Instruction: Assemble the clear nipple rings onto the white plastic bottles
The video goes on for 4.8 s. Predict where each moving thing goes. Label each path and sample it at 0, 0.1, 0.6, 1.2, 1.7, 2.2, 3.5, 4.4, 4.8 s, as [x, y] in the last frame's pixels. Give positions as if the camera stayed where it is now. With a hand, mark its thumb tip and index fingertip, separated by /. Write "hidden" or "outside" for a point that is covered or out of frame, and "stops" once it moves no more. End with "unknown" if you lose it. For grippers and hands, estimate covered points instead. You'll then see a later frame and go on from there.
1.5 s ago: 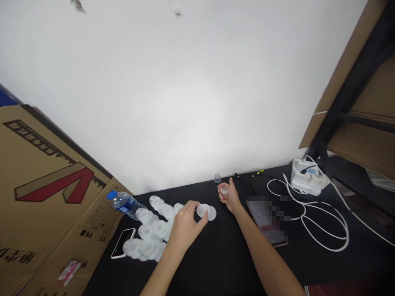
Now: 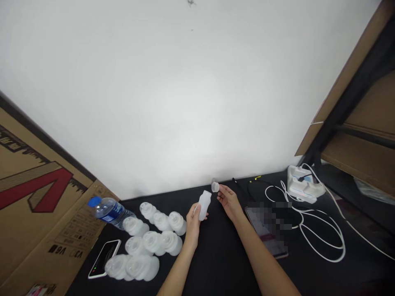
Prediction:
clear nipple ring: [215, 187] [215, 187] [212, 193] stops
left hand: [200, 204]/[204, 204] [200, 204]/[205, 207] [201, 204]/[208, 212] [202, 203]/[210, 209] [202, 203]/[209, 209] stops

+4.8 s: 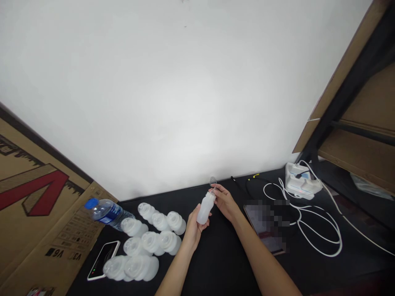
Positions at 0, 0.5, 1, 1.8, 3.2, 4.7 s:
white plastic baby bottle: [205, 210] [205, 209] [206, 209] [205, 213] [208, 209] [210, 216]
clear nipple ring: [212, 194] [212, 193] [213, 195] [212, 197] [211, 194] [203, 202]
left hand: [201, 203]/[205, 207] [200, 204]/[206, 207] [202, 204]/[208, 209] [203, 208]/[210, 216] [210, 212]/[206, 208] [216, 221]/[203, 199]

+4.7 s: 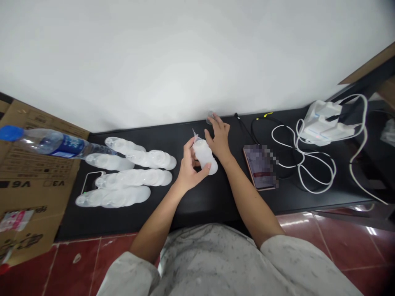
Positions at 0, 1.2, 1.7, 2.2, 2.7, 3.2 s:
white plastic baby bottle: [206, 157] [203, 175] [198, 172] [201, 170] [197, 171] [195, 172]
clear nipple ring: [197, 141] [206, 159] [197, 153] [199, 151] [194, 151] [192, 152]
clear dome bottle cap: [210, 118] [208, 125] [203, 130] [196, 142] [193, 146] [191, 147]
left hand: [213, 163]/[197, 138] [205, 161]/[207, 159] [195, 150]/[198, 154] [202, 159]/[198, 149] [186, 147]/[199, 147] [178, 145]/[202, 149]
right hand: [205, 129]/[205, 118] [204, 130]/[203, 117] [206, 124]/[204, 121] [197, 135]/[196, 132] [196, 136]/[190, 138] [195, 138]/[188, 141]

